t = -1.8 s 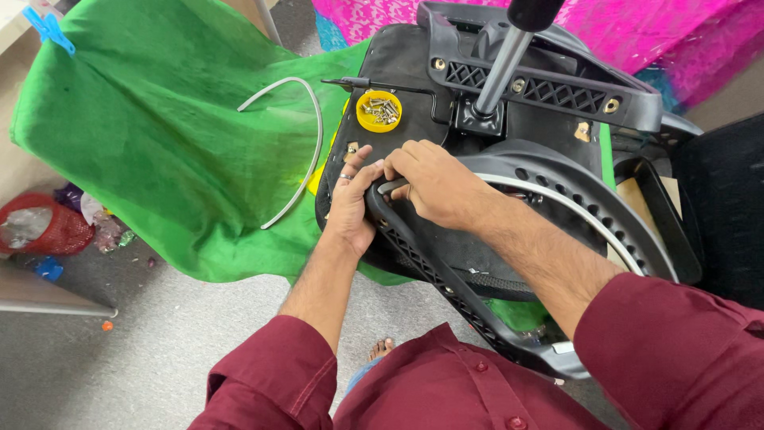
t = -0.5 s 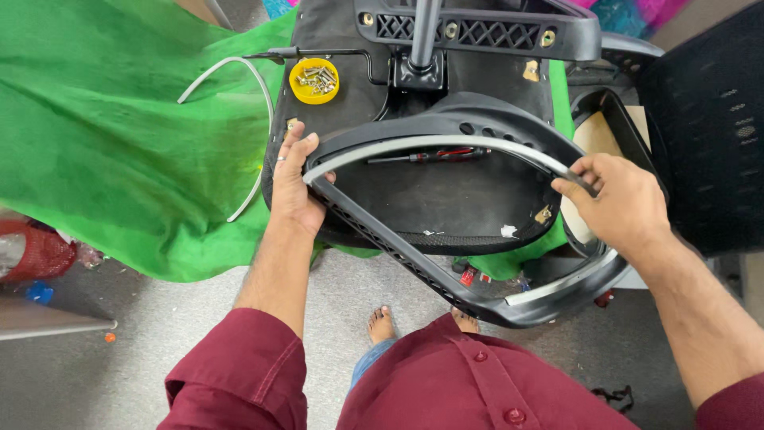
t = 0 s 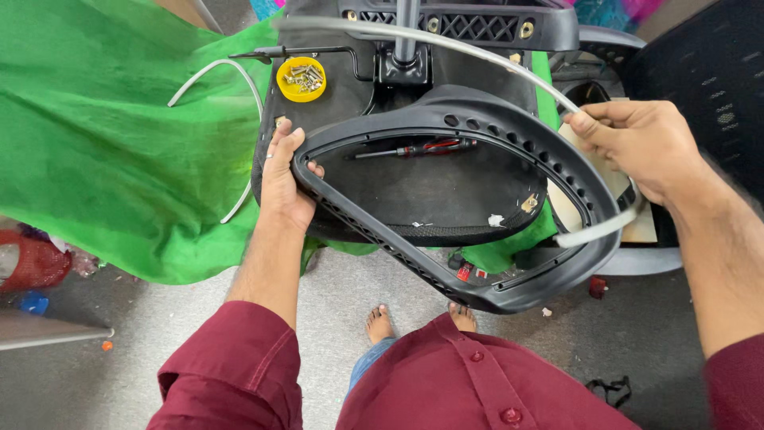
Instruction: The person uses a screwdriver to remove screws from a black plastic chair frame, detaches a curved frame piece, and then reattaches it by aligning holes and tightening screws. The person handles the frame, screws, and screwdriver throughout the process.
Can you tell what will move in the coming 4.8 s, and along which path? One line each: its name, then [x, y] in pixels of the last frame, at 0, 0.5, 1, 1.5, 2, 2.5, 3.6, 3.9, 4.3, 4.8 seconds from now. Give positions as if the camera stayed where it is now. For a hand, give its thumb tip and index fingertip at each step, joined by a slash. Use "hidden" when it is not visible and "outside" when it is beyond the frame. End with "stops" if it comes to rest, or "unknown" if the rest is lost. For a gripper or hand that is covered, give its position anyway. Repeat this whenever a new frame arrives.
black plastic armrest frame: [468, 109] [489, 110] [475, 127] [476, 132] [449, 113] [426, 92] [403, 92] [402, 97] [410, 99] [422, 101]
curved light gray trim strip: [525, 74] [371, 98] [344, 131] [357, 126] [323, 108] [303, 118] [163, 115] [185, 106] stops
left hand: [299, 135]/[287, 122] [300, 135]/[287, 119] [288, 127]/[293, 126] [291, 122]/[296, 126] [293, 121]/[289, 128] [246, 128]/[222, 118] [161, 149]/[169, 152] [188, 128]/[186, 124] [283, 121]/[277, 123] [305, 130]/[293, 132]
right hand: [574, 121]/[569, 117] [410, 121]/[401, 134] [343, 124]/[352, 130] [399, 147]/[407, 127] [370, 99]/[372, 89] [349, 93]/[347, 87] [321, 83]/[341, 95] [321, 89]/[342, 103] [326, 90]/[347, 105] [437, 129]/[471, 99]

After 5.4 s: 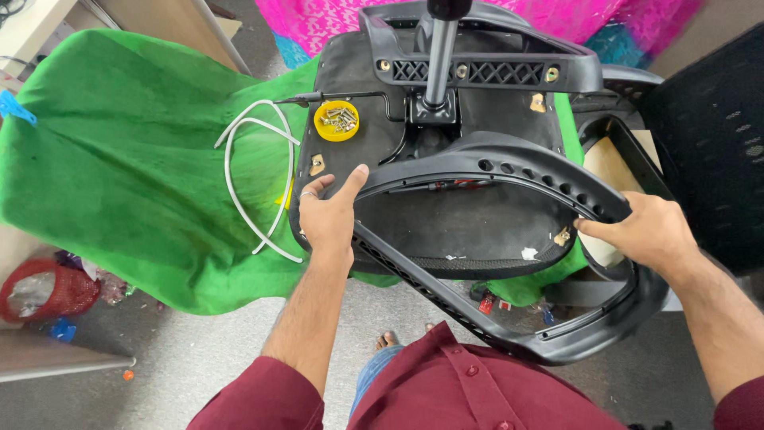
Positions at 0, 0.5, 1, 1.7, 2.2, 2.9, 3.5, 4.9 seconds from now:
black plastic armrest frame: [501, 153] [659, 208] [763, 253] [763, 109] [746, 103] [748, 105] [757, 142] [631, 164]
black plastic armrest frame: [633, 153] [633, 153] [633, 153] [633, 153] [642, 190] [646, 178] [688, 256] [734, 183]
left hand: [363, 167]/[331, 174] [496, 172]/[460, 149] [616, 258]/[572, 185] [605, 176]/[574, 147] [613, 168]/[587, 135] [621, 165]/[589, 134] [625, 185]/[589, 148] [543, 175]/[532, 173]
right hand: [579, 228]/[605, 220] [695, 341]/[712, 345] [731, 392]/[738, 388] [717, 188]/[700, 199] [640, 247]/[644, 257] [616, 255]/[617, 264] [721, 216]/[748, 228] outside

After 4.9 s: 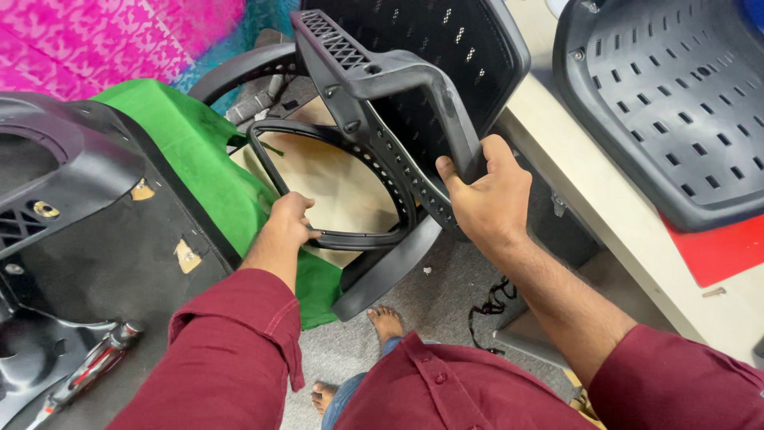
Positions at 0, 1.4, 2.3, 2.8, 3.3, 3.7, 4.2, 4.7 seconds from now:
black plastic armrest frame: [364, 153] [149, 334] stops
black plastic armrest frame: [403, 167] [117, 303] outside outside outside [35, 337] [44, 347] outside
left hand: [310, 200]/[304, 201] [206, 318]/[196, 271] outside/[76, 390] outside/[41, 409] outside outside outside outside
right hand: [441, 160]/[473, 170] [398, 183]/[376, 200] [297, 265]/[296, 240] [287, 281]/[285, 242] [284, 232]/[285, 235] [307, 276]/[303, 270] [308, 282]/[318, 276] [334, 253]/[367, 231]

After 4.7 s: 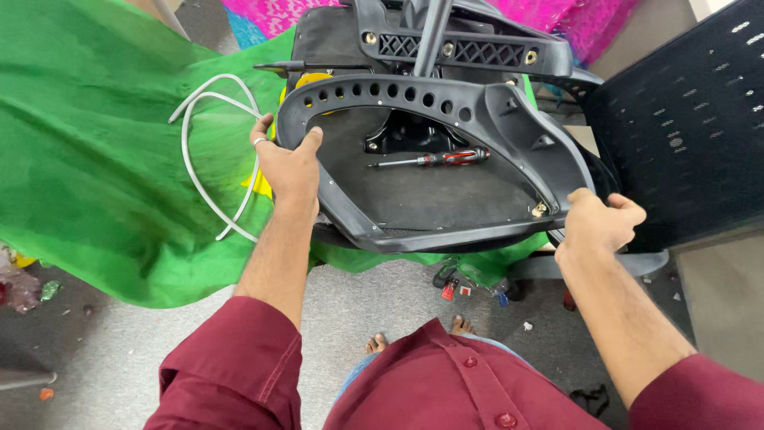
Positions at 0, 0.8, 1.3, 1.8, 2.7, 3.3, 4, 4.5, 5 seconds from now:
black plastic armrest frame: [463, 102] [438, 99] [452, 106] [459, 105] [449, 107] [481, 115] [507, 136] [478, 89] [507, 133]
red and black screwdriver: [432, 159] [432, 159] [411, 155] [410, 126] [359, 192] [385, 168] [397, 183] [463, 128] [536, 67]
left hand: [317, 130]/[269, 113] [308, 136]/[258, 127] [308, 137]/[255, 130] [311, 136]/[257, 128] [305, 159]/[269, 166] [326, 127]/[301, 115] [348, 118]/[336, 116] [327, 126]/[314, 117] [360, 112]/[341, 86]
right hand: [573, 198]/[607, 200] [415, 154]/[422, 138] [401, 183]/[405, 165] [404, 157]/[405, 144] [335, 218]/[330, 204] [361, 195]/[356, 175] [370, 215]/[385, 199] [447, 153]/[460, 139] [492, 119]/[519, 62]

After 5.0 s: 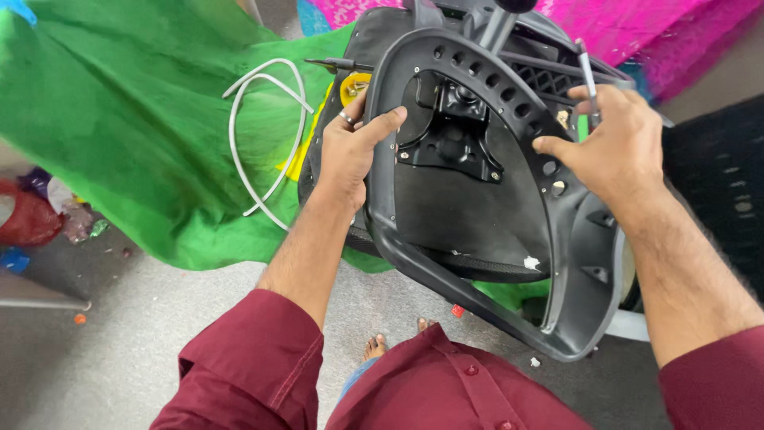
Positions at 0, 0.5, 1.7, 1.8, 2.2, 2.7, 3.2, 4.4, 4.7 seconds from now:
black plastic armrest frame: [549, 167] [594, 272] [451, 245] [445, 244] [433, 246] [423, 236] [416, 246] [428, 252] [425, 253]
red and black screwdriver: [593, 107] [637, 252] [496, 293] [499, 296] [529, 300] [464, 209] [401, 124] [303, 49] [303, 51]
left hand: [400, 120]/[387, 89] [477, 126]/[475, 98] [359, 170]/[356, 165] [357, 165]/[353, 156] [344, 138]/[345, 140] [339, 136]/[342, 136] [330, 130]/[338, 138] [325, 134]/[334, 145] [325, 136]/[333, 148]
right hand: [537, 149]/[578, 95] [563, 206]/[580, 200] [537, 229]/[517, 252] [534, 231]/[516, 254] [540, 247]/[551, 260] [443, 213]/[458, 177] [408, 134]/[415, 104] [299, 72]/[293, 1] [306, 71]/[294, 2]

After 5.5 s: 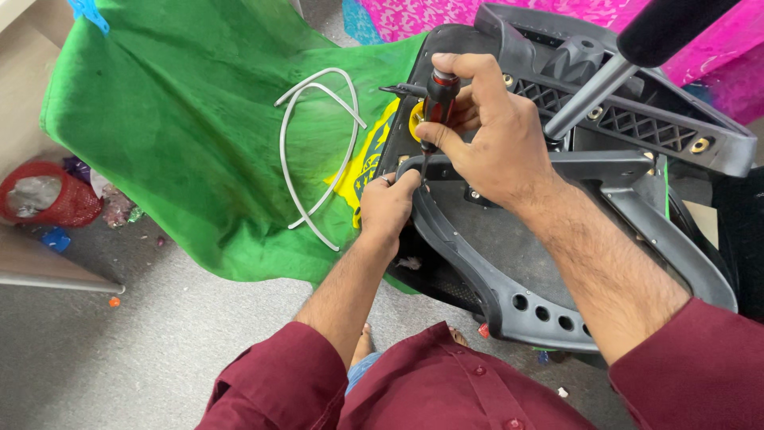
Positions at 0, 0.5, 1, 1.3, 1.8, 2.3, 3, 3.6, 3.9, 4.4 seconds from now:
red and black screwdriver: [434, 113] [431, 117] [429, 116] [429, 116] [436, 113] [433, 117] [439, 116] [439, 116] [474, 116] [519, 205]
left hand: [415, 177]/[422, 187] [417, 177]/[421, 188] [417, 178]/[420, 189] [417, 179]/[421, 190] [414, 177]/[419, 189] [413, 160]/[412, 194] [413, 160]/[416, 195] [412, 160]/[411, 196] [419, 162]/[420, 183] [430, 143]/[414, 123]
right hand: [420, 129]/[441, 64] [425, 131]/[432, 69] [425, 129]/[423, 72] [417, 135]/[425, 75] [418, 128]/[433, 72] [425, 130]/[426, 73] [436, 128]/[437, 75] [431, 131]/[432, 75] [464, 129]/[491, 78] [530, 208]/[559, 196]

